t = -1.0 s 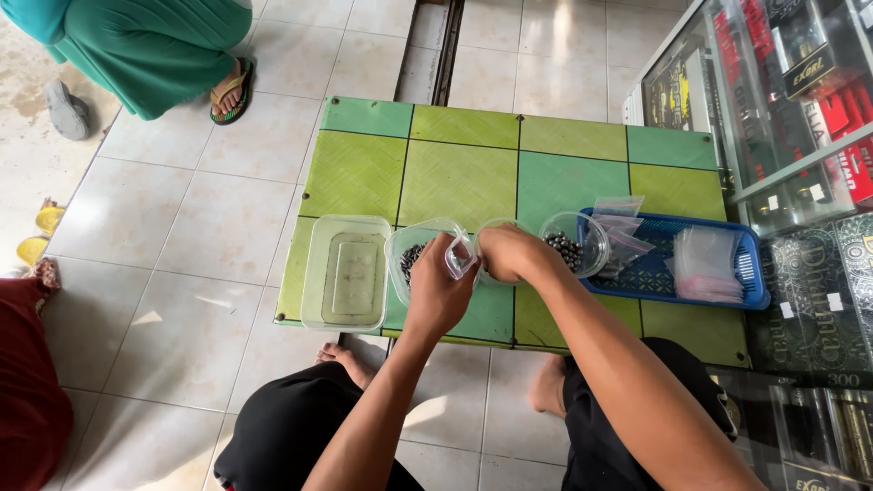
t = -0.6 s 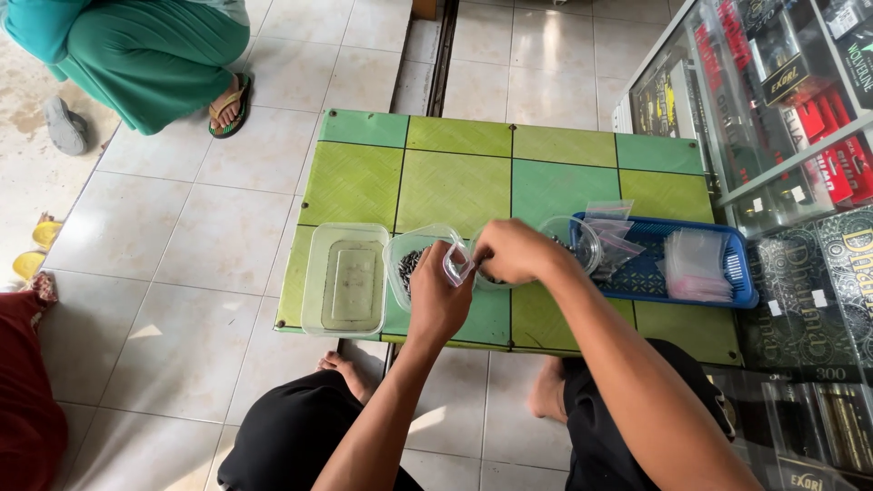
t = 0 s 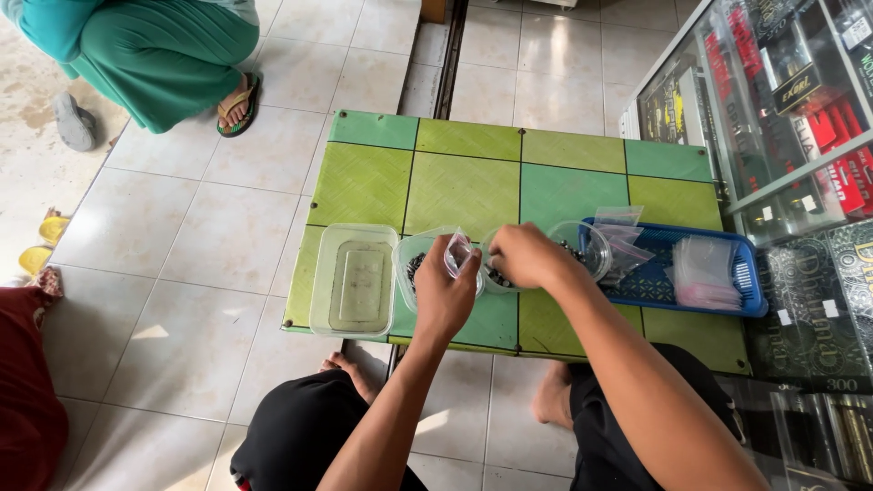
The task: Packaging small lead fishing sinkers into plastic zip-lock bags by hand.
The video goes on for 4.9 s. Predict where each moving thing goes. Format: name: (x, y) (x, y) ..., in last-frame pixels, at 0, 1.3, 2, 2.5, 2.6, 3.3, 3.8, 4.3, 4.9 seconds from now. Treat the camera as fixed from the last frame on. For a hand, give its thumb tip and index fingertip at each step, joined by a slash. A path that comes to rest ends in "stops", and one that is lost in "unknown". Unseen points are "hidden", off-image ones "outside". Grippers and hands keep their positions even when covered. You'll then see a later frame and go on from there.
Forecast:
left hand: (478, 253)/(469, 247) (477, 267)/(473, 263) (482, 259)/(468, 254) (463, 250)/(461, 245) (452, 249)/(454, 245) (475, 267)/(459, 256) (473, 258)/(465, 257) (483, 267)/(470, 262) (486, 267)/(470, 260)
right hand: (494, 266)/(492, 271) (505, 270)/(501, 277) (503, 225)/(498, 219) (500, 273)/(497, 278) (501, 271)/(499, 279) (498, 236)/(487, 228) (497, 266)/(492, 271) (496, 274)/(496, 279) (504, 273)/(496, 281)

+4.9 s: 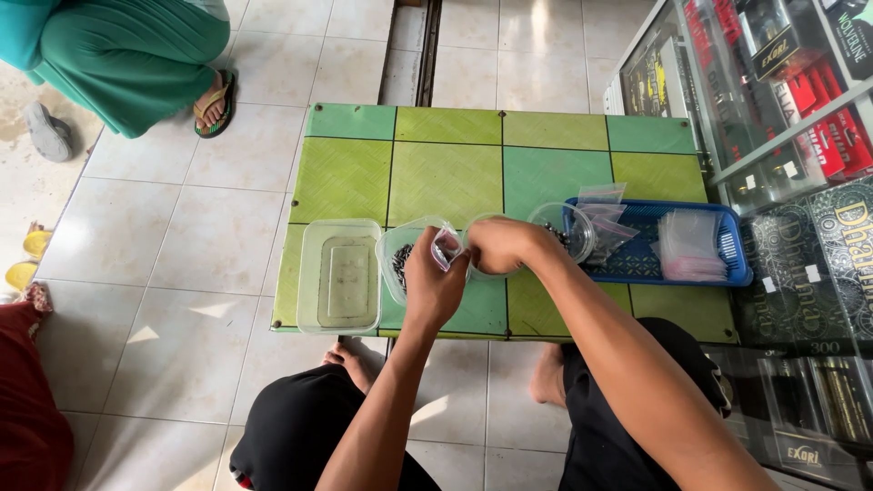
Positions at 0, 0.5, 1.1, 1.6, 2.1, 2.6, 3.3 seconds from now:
left hand: (469, 254)/(453, 248) (463, 252)/(449, 251) (467, 259)/(454, 255) (466, 258)/(456, 258) (466, 258)/(454, 258) (467, 260)/(454, 255) (469, 274)/(446, 241)
right hand: (490, 259)/(483, 267) (473, 223)/(469, 216) (494, 254)/(486, 262) (488, 255)/(482, 269) (488, 256)/(482, 269) (483, 264)/(475, 272) (475, 245)/(468, 233)

